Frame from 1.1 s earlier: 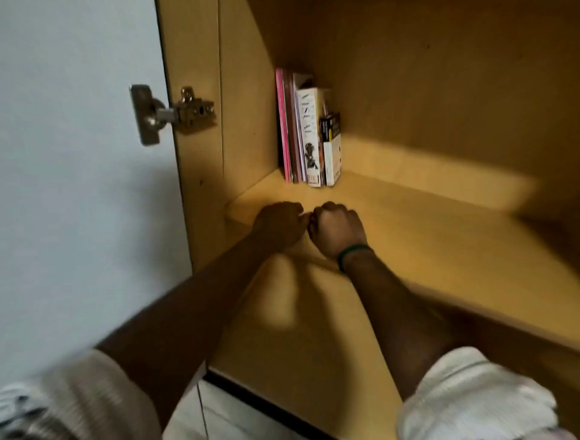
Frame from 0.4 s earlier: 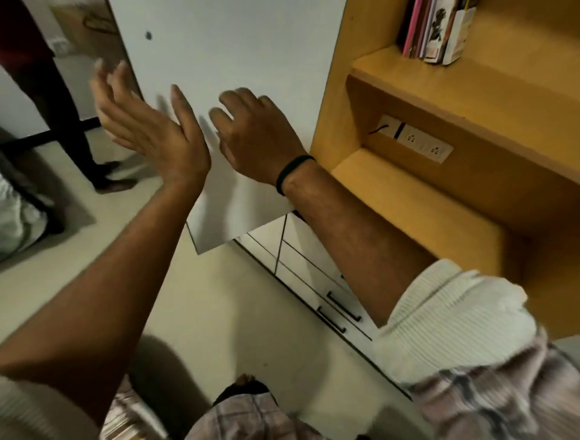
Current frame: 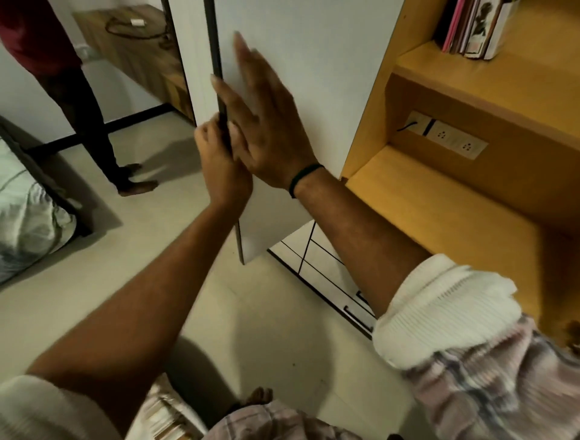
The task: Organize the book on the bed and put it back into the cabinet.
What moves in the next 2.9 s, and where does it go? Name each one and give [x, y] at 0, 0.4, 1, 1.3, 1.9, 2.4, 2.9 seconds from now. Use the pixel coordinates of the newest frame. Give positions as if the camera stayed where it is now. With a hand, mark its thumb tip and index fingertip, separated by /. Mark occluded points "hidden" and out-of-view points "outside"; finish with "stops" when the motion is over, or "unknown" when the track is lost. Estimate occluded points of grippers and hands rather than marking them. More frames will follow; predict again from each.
white cabinet door with black handle: [285, 104] [388, 157] [491, 200] [491, 200] [491, 200] [461, 153] [495, 139]
left hand: [240, 128]/[236, 124] [389, 220]/[380, 187] outside outside outside [494, 176]/[479, 159] [544, 155]/[523, 171]
right hand: [245, 117]/[237, 76] [390, 183]/[437, 143] outside unknown

